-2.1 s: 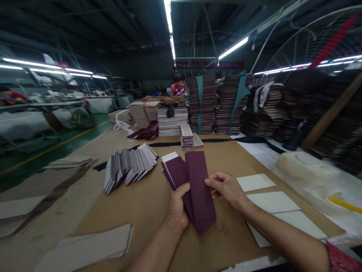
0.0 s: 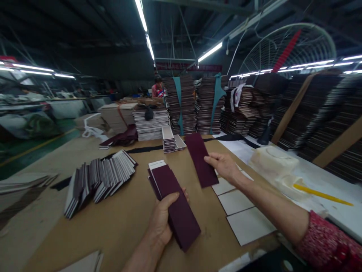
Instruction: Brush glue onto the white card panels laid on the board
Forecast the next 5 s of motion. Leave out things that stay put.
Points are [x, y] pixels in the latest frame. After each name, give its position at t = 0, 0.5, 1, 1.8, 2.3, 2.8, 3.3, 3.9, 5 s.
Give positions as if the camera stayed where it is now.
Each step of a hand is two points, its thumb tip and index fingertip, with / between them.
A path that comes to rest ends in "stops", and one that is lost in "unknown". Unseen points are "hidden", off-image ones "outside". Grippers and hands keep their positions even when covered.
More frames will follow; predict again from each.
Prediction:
stack of maroon and white panels: [174, 204] [179, 201] [175, 204] [177, 202] [168, 199] [170, 200] [171, 199] [175, 202] [173, 213]
white card panel with maroon back: [201, 159] [211, 158] [213, 160] [215, 162] stops
white card panel with maroon back: [176, 206] [182, 200] [178, 204] [186, 201] [180, 199] [182, 200] [186, 203] [205, 146] [200, 169]
white card panel with maroon back: hidden hidden hidden hidden hidden hidden hidden [176, 196] [177, 210]
left hand: [180, 193]/[182, 189] [180, 191]/[183, 187] [176, 190]/[181, 188] [178, 190]/[179, 186] [175, 191]/[174, 185] [175, 192]/[175, 185] [183, 194]/[181, 187] [174, 189]/[180, 185] [186, 201]/[181, 195]
right hand: [204, 157]/[200, 160] [216, 165]/[217, 161] [217, 170]/[217, 166] [204, 167]/[202, 160] [203, 177]/[202, 178] [224, 176]/[220, 175] [197, 188]/[199, 195] [208, 148]/[209, 147] [182, 199]/[185, 199]

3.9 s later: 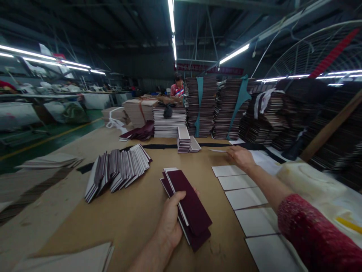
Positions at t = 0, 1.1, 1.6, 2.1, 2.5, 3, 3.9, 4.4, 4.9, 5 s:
stack of maroon and white panels: [187, 207] [187, 221] [166, 248] outside outside outside outside outside outside outside
white card panel with maroon back: [222, 151] [223, 170] stops
white card panel with maroon back: [189, 201] [192, 220] [189, 259] outside outside outside stops
white card panel with maroon back: hidden hidden hidden outside outside outside [191, 237] outside stops
white card panel with maroon back: hidden hidden hidden hidden hidden outside outside outside [200, 185] [193, 192]
left hand: [187, 193]/[193, 190] [202, 210]/[197, 202] [189, 242]/[188, 224] outside/[118, 258] outside outside outside outside outside outside
right hand: [225, 154]/[226, 153] [198, 208]/[199, 207] [196, 226]/[206, 229] outside outside [205, 253]/[215, 268] [179, 251]/[177, 222] outside [197, 181]/[199, 179] [190, 184]/[190, 181]

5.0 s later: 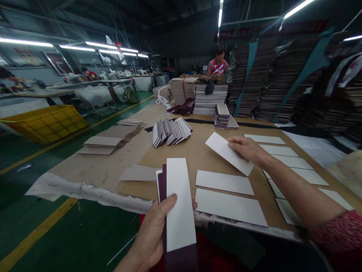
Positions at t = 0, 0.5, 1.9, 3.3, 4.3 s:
stack of maroon and white panels: [178, 212] [175, 204] [185, 203] [183, 199] [191, 201]
white card panel with maroon back: [229, 153] [218, 167] stops
white card panel with maroon back: [180, 203] [182, 200] [205, 149] stops
white card panel with maroon back: hidden [170, 192] [201, 180] [211, 142] [211, 142]
white card panel with maroon back: hidden hidden [183, 197] [184, 196] [189, 192]
left hand: [180, 194]/[188, 197] [189, 195]/[185, 190] [190, 184]/[195, 184] [191, 183]/[190, 182] [195, 188]/[197, 177]
right hand: [228, 146]/[227, 145] [206, 159]/[207, 167] [203, 155]/[208, 164] [184, 174]/[190, 182] [187, 182]/[193, 182]

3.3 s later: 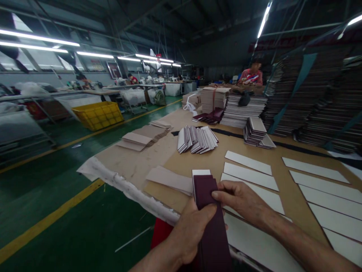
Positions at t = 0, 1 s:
stack of maroon and white panels: [209, 219] [218, 225]
white card panel with maroon back: [210, 215] [218, 213]
left hand: [221, 204]/[217, 200] [224, 210]/[228, 198]
right hand: [213, 191]/[217, 201] [219, 202]/[223, 203]

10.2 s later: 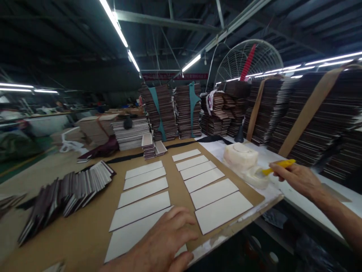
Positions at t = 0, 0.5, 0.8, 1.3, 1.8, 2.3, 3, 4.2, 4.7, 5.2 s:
yellow-handled glue brush: [275, 168] [236, 158] [218, 153] [194, 147] [188, 151] [191, 151] [206, 144] [194, 156] [192, 158] [200, 154]
left hand: [185, 252]/[203, 244] [177, 186]/[182, 182] [182, 162]/[181, 156] [178, 164]/[177, 160] [177, 169]/[179, 168] [177, 169]/[178, 168] [177, 168]/[178, 168] [175, 182]/[181, 176] stops

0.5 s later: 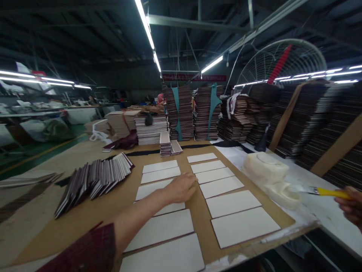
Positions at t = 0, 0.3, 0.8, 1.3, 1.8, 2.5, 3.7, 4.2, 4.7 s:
yellow-handled glue brush: [260, 167] [238, 159] [212, 150] [204, 153] [207, 153] [224, 148] [212, 159] [208, 161] [218, 157]
left hand: [194, 187]/[198, 184] [198, 164]/[197, 157] [193, 165]/[192, 161] [193, 170]/[194, 169] [193, 170]/[194, 169] [193, 169]/[194, 169] [190, 183]/[197, 178] stops

